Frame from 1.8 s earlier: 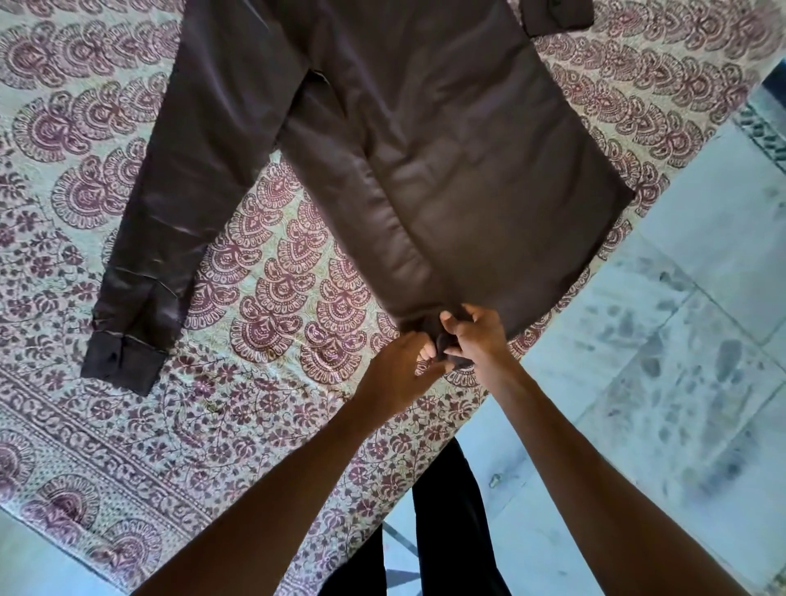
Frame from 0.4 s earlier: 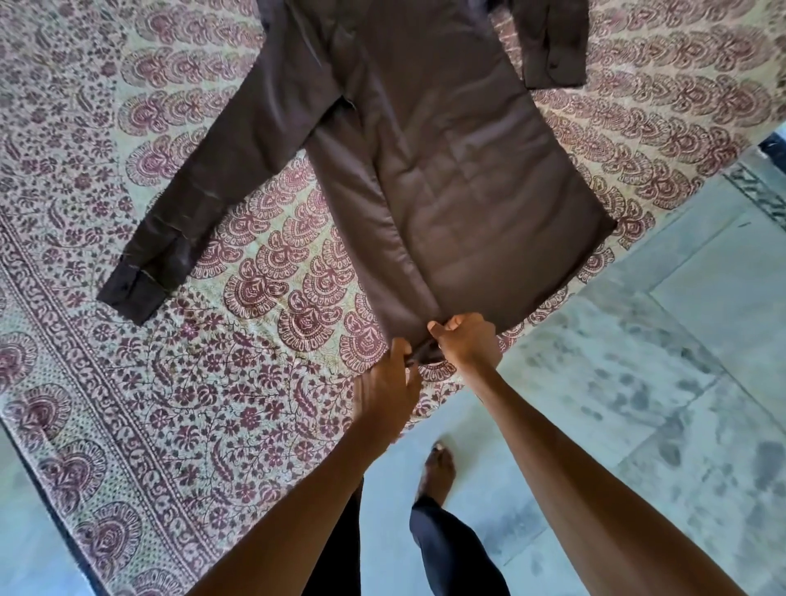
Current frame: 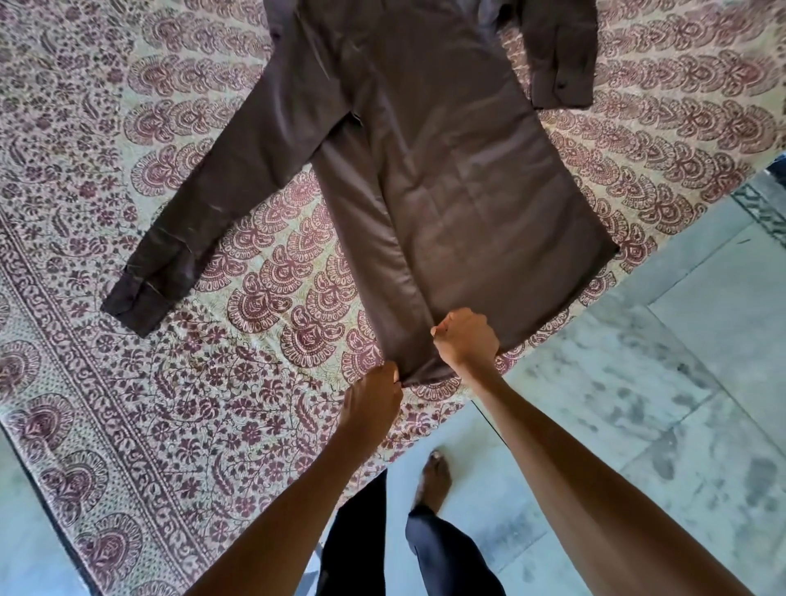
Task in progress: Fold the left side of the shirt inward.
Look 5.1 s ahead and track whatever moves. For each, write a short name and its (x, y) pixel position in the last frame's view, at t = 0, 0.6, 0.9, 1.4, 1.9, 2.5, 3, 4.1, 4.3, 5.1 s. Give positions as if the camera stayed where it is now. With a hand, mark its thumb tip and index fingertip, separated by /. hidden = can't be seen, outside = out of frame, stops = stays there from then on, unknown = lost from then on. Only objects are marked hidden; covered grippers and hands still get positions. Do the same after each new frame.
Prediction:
dark brown button-up shirt: (440, 160) (416, 123) (379, 113) (391, 121) (424, 143) (428, 149) (426, 143) (419, 108) (417, 106) (411, 104)
left hand: (399, 378)/(395, 380) (233, 223)/(226, 212) (177, 227)/(142, 223) (233, 264)/(237, 257) (398, 294)/(397, 294) (382, 285)/(376, 289) (335, 176)/(331, 177) (258, 13)/(272, 12) (257, 20)/(273, 26) (252, 19)/(254, 11)
right hand: (434, 327)/(443, 333) (299, 222)/(306, 231) (193, 217)/(218, 232) (267, 185)/(275, 195) (399, 197)/(417, 213) (427, 296)/(435, 295) (386, 180)/(405, 163) (335, 51)/(335, 56) (336, 50)/(337, 57) (326, 54)/(338, 56)

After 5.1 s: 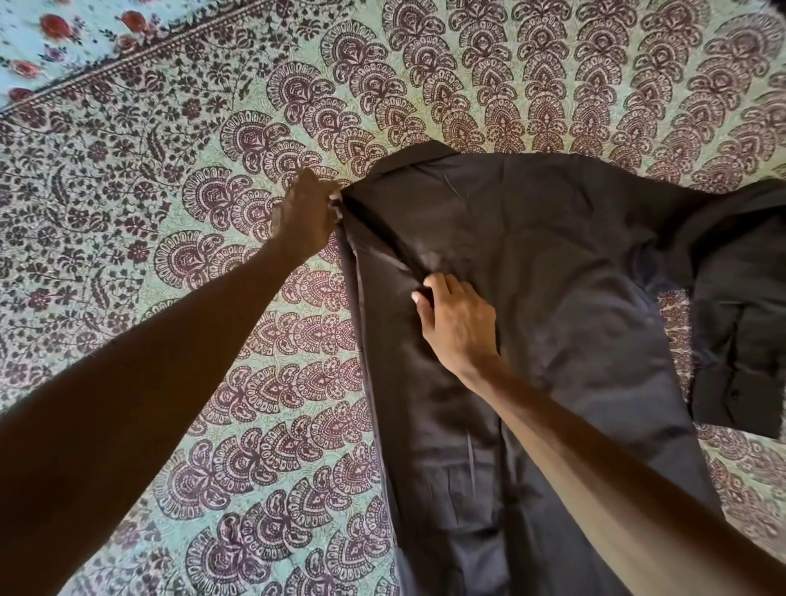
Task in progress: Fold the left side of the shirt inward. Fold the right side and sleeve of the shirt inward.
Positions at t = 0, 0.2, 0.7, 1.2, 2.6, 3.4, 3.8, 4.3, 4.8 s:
dark brown button-up shirt: (522, 375) (518, 377) (526, 411) (547, 456) (502, 391) (497, 415) (496, 434) (514, 476) (512, 486)
left hand: (327, 209)/(331, 195) (323, 205)/(322, 190) (393, 345)/(386, 295) (423, 465)/(421, 420) (494, 167)/(483, 163) (510, 388)/(500, 357) (529, 502)/(489, 474) (557, 564)/(533, 594) (529, 590)/outside
right hand: (420, 291)/(434, 288) (426, 295)/(436, 277) (425, 406)/(447, 353) (521, 497)/(535, 457) (537, 337)/(545, 318) (512, 496)/(524, 472) outside/(548, 577) outside outside

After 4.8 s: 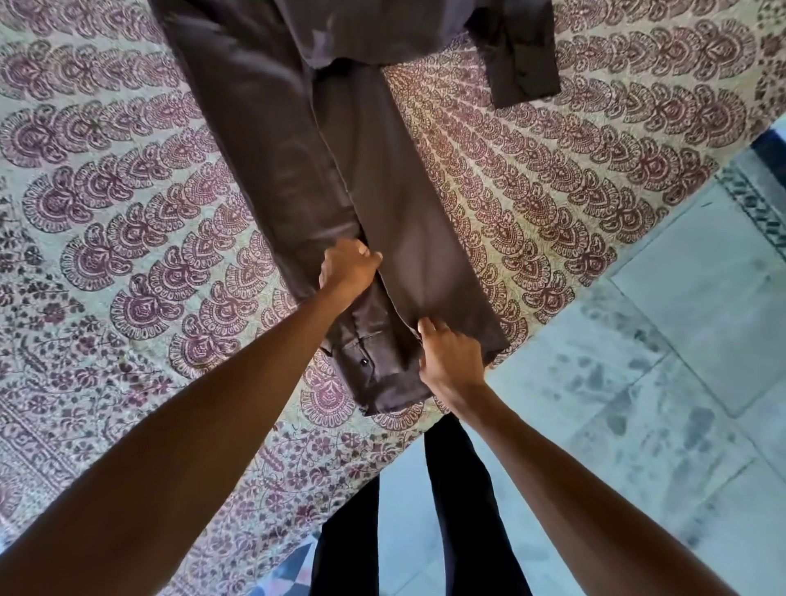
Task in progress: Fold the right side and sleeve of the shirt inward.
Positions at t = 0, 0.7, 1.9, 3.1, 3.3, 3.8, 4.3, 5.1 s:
dark brown button-up shirt: (332, 154) (338, 143) (331, 148) (321, 145) (323, 148) (319, 142) (322, 146) (310, 127)
left hand: (381, 254)/(372, 265) (389, 121)/(387, 123) (291, 58)/(292, 83) (333, 158)/(299, 120) (345, 177)/(323, 132) (348, 182)/(325, 138) (357, 199)/(333, 153) (297, 64)/(272, 38)
right hand: (431, 361)/(426, 335) (466, 128)/(474, 112) (415, 197)/(417, 213) (443, 261)/(460, 250) (446, 269)/(463, 254) (447, 271)/(466, 254) (459, 279)/(472, 258) (324, 23)/outside

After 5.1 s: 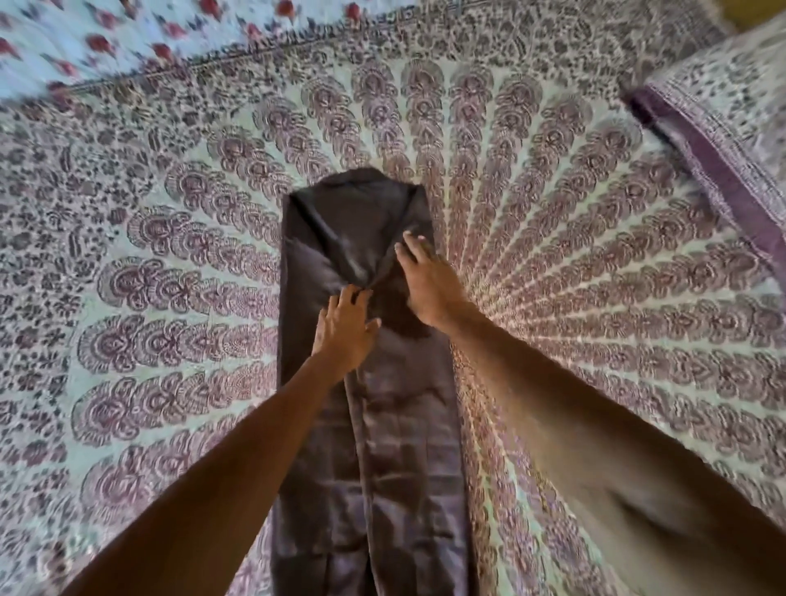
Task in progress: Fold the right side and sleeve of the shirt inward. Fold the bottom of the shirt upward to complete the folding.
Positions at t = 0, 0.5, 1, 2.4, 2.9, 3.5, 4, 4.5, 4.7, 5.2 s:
dark brown button-up shirt: (366, 375) (364, 357) (363, 347) (365, 342) (363, 337) (364, 339) (362, 369) (364, 406) (367, 414) (365, 421)
left hand: (378, 318)/(367, 288) (364, 287)/(357, 289) (291, 237)/(305, 206) (348, 211)/(311, 210) (333, 195)/(325, 190) (335, 196)/(308, 172) (346, 358)/(331, 331) (347, 595)/(348, 544) outside outside
right hand: (416, 292)/(402, 242) (395, 249)/(404, 213) (410, 210)/(404, 199) (378, 228)/(403, 207) (382, 226)/(402, 206) (381, 227)/(399, 210) (388, 338)/(408, 304) outside/(406, 542) outside outside

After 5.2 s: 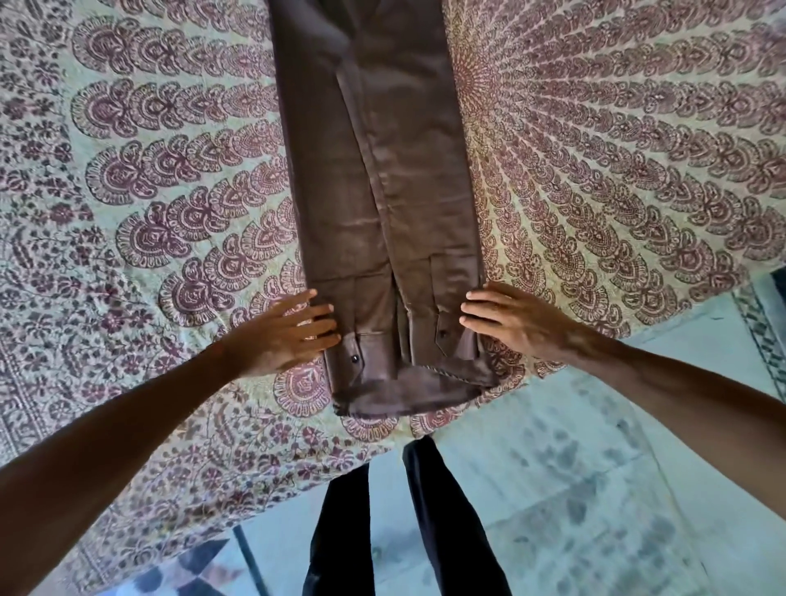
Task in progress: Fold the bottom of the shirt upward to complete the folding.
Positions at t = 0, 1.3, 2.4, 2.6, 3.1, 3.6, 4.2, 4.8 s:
dark brown button-up shirt: (378, 147) (364, 82) (364, 85) (352, 3) outside outside outside outside
left hand: (306, 351)/(337, 329) (279, 114)/(295, 144) (286, 158)/(304, 136) (280, 34)/(289, 49) outside/(277, 11) outside outside/(247, 3) outside
right hand: (495, 324)/(466, 316) (453, 101)/(464, 122) (461, 117)/(436, 106) (443, 38)/(434, 33) outside outside outside outside

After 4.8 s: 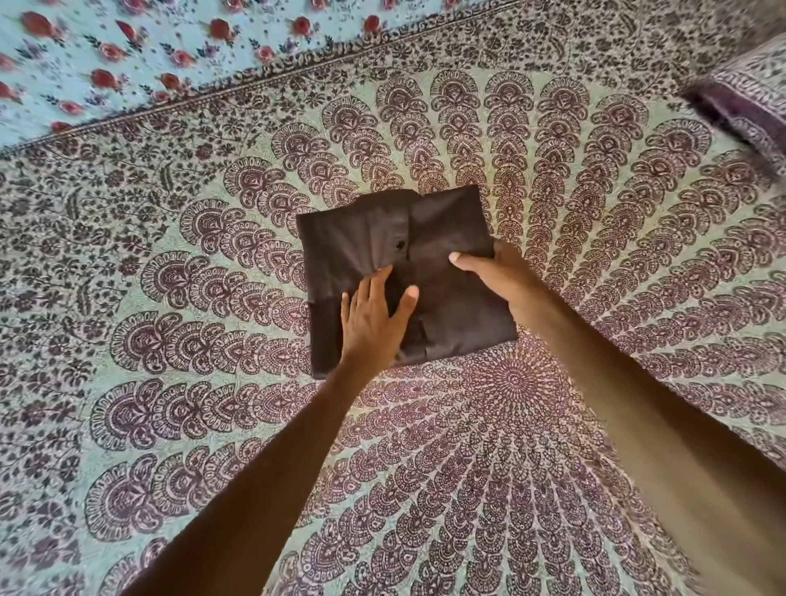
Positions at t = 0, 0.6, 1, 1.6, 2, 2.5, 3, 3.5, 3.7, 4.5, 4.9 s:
dark brown button-up shirt: (403, 280) (410, 386) (394, 397) (394, 380) (394, 374) (395, 375) (394, 371) (396, 372) (395, 374) (395, 370) (390, 408)
left hand: (414, 290)/(391, 270) (306, 380)/(349, 378) (324, 392)/(280, 379) (274, 343)/(282, 360) (286, 323)/(281, 335) (285, 323)/(281, 332) (299, 312)/(291, 327) (290, 321)/(279, 327) (281, 330)/(272, 340) (316, 380)/(280, 410) (306, 386)/(300, 395)
right hand: (446, 260)/(453, 254) (317, 394)/(337, 385) (459, 360)/(471, 341) (461, 286)/(464, 299) (461, 277)/(463, 290) (463, 298)/(471, 292) (440, 271)/(453, 289) (450, 275)/(460, 294) (462, 279)/(471, 280) (456, 326)/(483, 339) (451, 359)/(459, 357)

